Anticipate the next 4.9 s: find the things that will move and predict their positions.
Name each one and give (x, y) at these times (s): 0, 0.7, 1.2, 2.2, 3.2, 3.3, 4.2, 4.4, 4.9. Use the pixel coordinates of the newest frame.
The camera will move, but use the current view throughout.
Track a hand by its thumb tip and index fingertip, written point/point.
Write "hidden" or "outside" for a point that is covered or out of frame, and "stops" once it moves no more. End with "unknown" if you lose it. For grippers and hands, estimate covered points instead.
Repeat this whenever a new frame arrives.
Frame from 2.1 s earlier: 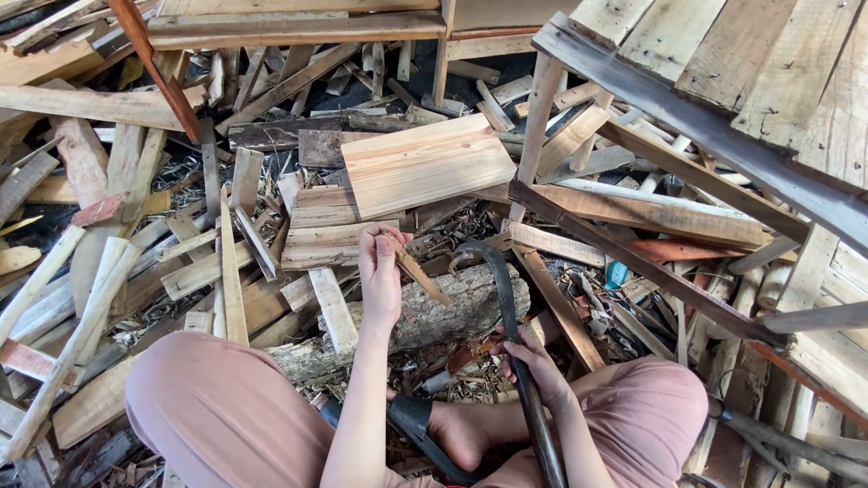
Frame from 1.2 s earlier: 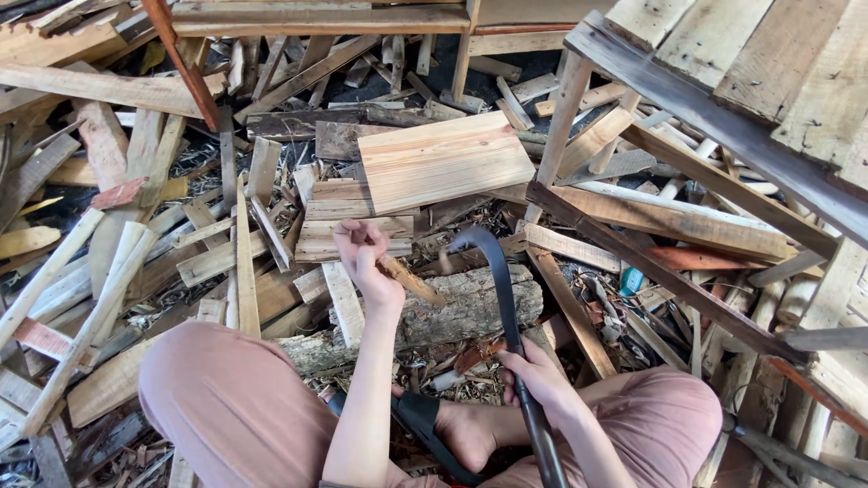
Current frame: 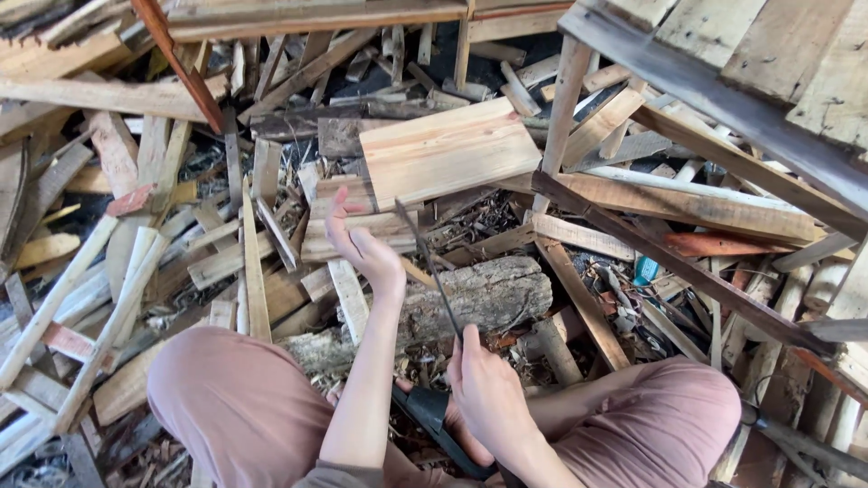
short wooden stick: (396, 262) (393, 264) (404, 280) (403, 280) (405, 282) (405, 283) (409, 275) (404, 274) (405, 269)
long-handled billhook with dark hooked blade: (461, 342) (456, 353) (460, 364) (464, 364) (472, 360) (474, 358) (478, 358) (499, 348) (477, 339)
left hand: (362, 227)/(353, 191) (368, 237)/(355, 213) (384, 257)/(357, 238) (393, 263)/(360, 240) (388, 266)/(359, 242) (385, 266)/(358, 241) (394, 253)/(367, 243) (372, 254)/(354, 239) (373, 243)/(368, 226)
right hand: (458, 356)/(467, 351) (452, 370)/(461, 366) (458, 377)/(466, 376) (457, 379)/(463, 372) (472, 377)/(481, 366) (478, 382)/(482, 370) (478, 379)/(485, 373) (493, 366)/(505, 338) (473, 360)/(486, 337)

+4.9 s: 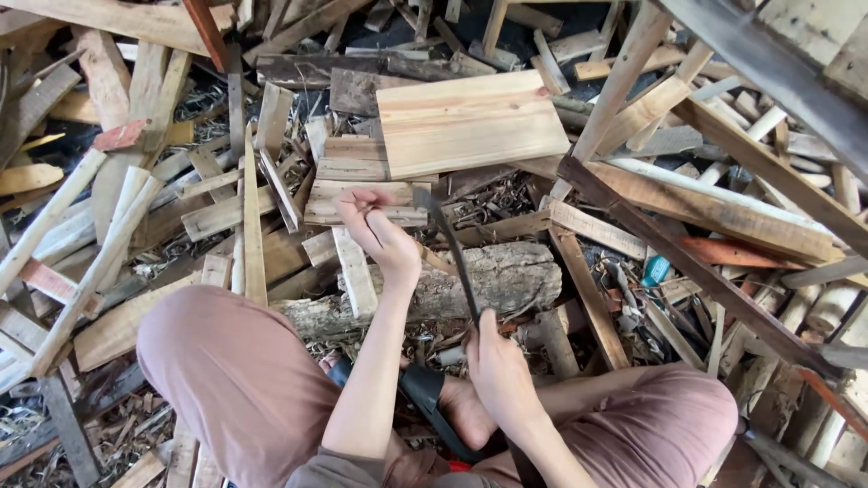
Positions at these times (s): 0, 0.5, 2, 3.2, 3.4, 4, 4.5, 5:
long-handled billhook with dark hooked blade: (477, 321) (474, 316) (465, 320) (477, 323) (462, 331) stops
left hand: (379, 215)/(375, 197) (372, 188)/(373, 177) (390, 173)/(391, 162) (381, 189)/(377, 175) (383, 199)/(380, 182) (380, 188)/(372, 182) (383, 194)/(375, 186) (389, 197)/(385, 183)
right hand: (471, 341)/(486, 320) (469, 335)/(477, 325) (462, 334)/(472, 326) (471, 336)/(480, 318) (460, 343)/(467, 339) (456, 341)/(463, 328) (460, 339)/(467, 318) (461, 336)/(467, 331)

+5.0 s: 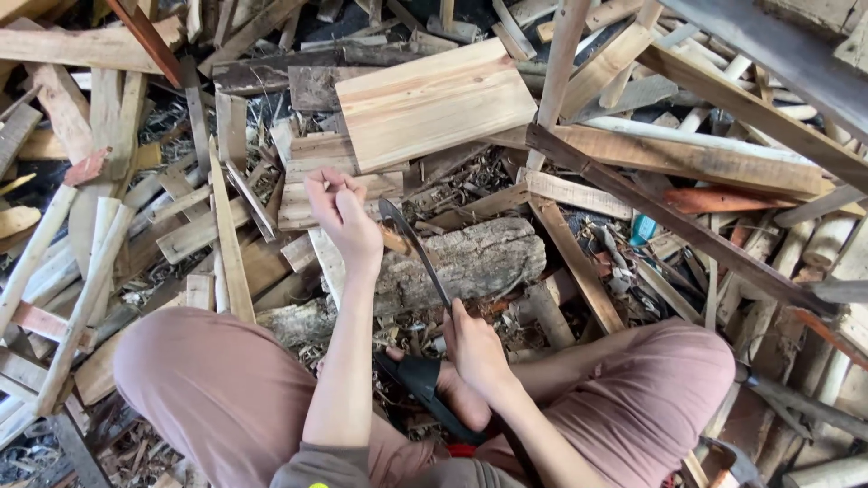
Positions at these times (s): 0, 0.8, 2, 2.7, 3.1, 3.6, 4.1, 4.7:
short wooden stick: (384, 236) (390, 244) (379, 245) (377, 246) (400, 225) (394, 214) stops
long-handled billhook with dark hooked blade: (450, 310) (458, 318) (455, 314) (464, 315) (476, 298) (474, 294) (471, 295) (479, 284)
left hand: (351, 193)/(344, 179) (366, 213)/(365, 205) (339, 200)/(333, 199) (339, 212)/(337, 206) (372, 162)/(374, 161) (358, 144)/(360, 143) (378, 127)/(382, 125) (374, 122)/(376, 119)
right hand: (448, 323)/(454, 317) (459, 332)/(469, 325) (455, 321)/(455, 316) (458, 327)/(465, 327) (468, 298)/(471, 311) (463, 298)/(469, 309) (460, 294)/(461, 316) (469, 286)/(470, 291)

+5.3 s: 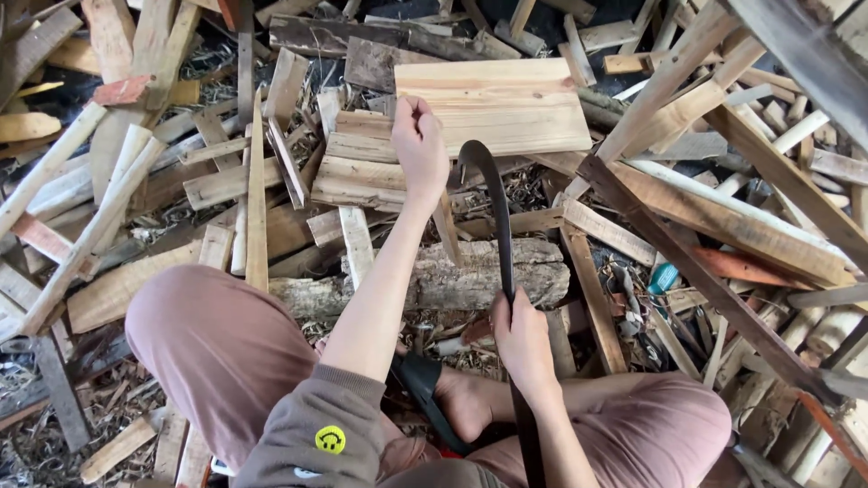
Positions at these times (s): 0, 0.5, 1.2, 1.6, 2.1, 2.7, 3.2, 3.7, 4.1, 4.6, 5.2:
short wooden stick: (439, 206) (427, 201) (425, 198) (422, 204) (433, 219) (470, 214) (481, 195) (482, 196) (483, 194) (488, 195) (472, 191)
long-handled billhook with dark hooked blade: (510, 297) (510, 296) (488, 313) (513, 303) (501, 305) (516, 290) (500, 299) (504, 305) (495, 306) (499, 301) (493, 306)
left hand: (426, 117)/(433, 117) (406, 121)/(410, 122) (397, 126)/(404, 125) (398, 135)/(402, 136) (418, 157)/(417, 157) (457, 154)/(467, 150) (467, 127)/(477, 124) (472, 124)/(480, 126) (478, 118)/(486, 118) (486, 115)/(492, 117) (466, 108)/(473, 112)
right hand: (498, 297)/(498, 309) (500, 293)/(499, 309) (481, 318)/(486, 317) (508, 302)/(509, 312) (501, 308)/(509, 304) (503, 290)/(504, 297) (495, 301)/(493, 316) (495, 303)/(489, 321) (488, 305)/(479, 325) (487, 299)/(478, 319) (486, 306)/(481, 329)

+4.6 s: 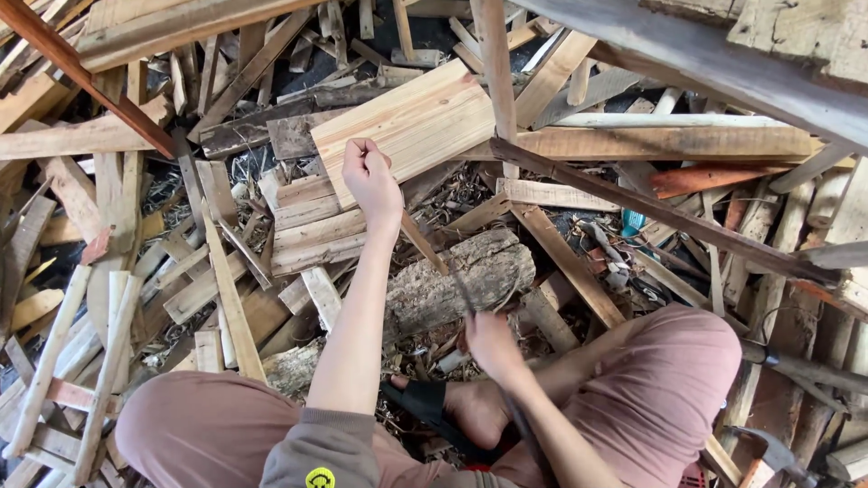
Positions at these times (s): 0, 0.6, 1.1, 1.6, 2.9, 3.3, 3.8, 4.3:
short wooden stick: (408, 225) (396, 226) (380, 226) (385, 227) (385, 225) (357, 279) (350, 347) (466, 322)
long-handled billhook with dark hooked blade: (473, 316) (474, 321) (479, 319) (479, 305) (475, 317) (479, 323) (474, 359) (474, 359)
left hand: (374, 155)/(380, 155) (357, 155)/(364, 156) (320, 164)/(332, 166) (329, 162)/(338, 164) (344, 160)/(351, 161) (319, 240)/(327, 243) (197, 282)/(178, 314) (352, 255)/(339, 231)
right hand: (463, 317)/(465, 338) (470, 322)/(474, 346) (473, 322)/(475, 342) (471, 305)/(474, 315) (472, 323)/(483, 329) (473, 326)/(492, 304) (447, 393)/(436, 330) (496, 356)/(508, 306)

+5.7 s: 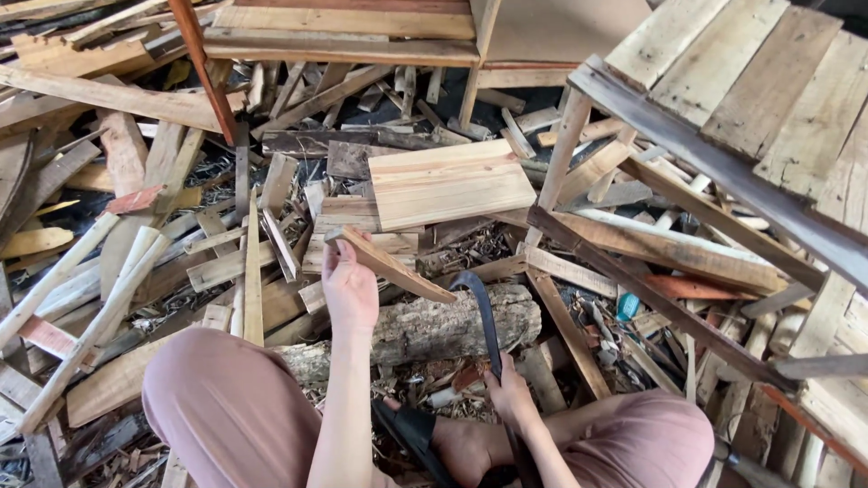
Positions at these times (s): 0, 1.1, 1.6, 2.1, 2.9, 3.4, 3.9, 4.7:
short wooden stick: (391, 267) (415, 284) (412, 277) (416, 272) (416, 270) (415, 271) (421, 268) (432, 270)
long-handled billhook with dark hooked blade: (496, 366) (499, 365) (532, 372) (521, 384) (480, 382) (506, 374) (481, 373) (509, 351)
left hand: (345, 245)/(345, 235) (393, 244)/(396, 227) (388, 245)/(368, 232) (398, 246)/(395, 239) (403, 247)/(396, 237) (391, 243)/(384, 234) (404, 242)/(396, 234) (411, 236)/(400, 229)
right hand: (488, 376)/(498, 354) (494, 370)/(484, 351) (514, 406)/(511, 346) (499, 414)/(508, 369) (476, 407)/(475, 395) (499, 385)/(504, 377) (479, 390)/(479, 368) (495, 361)/(505, 354)

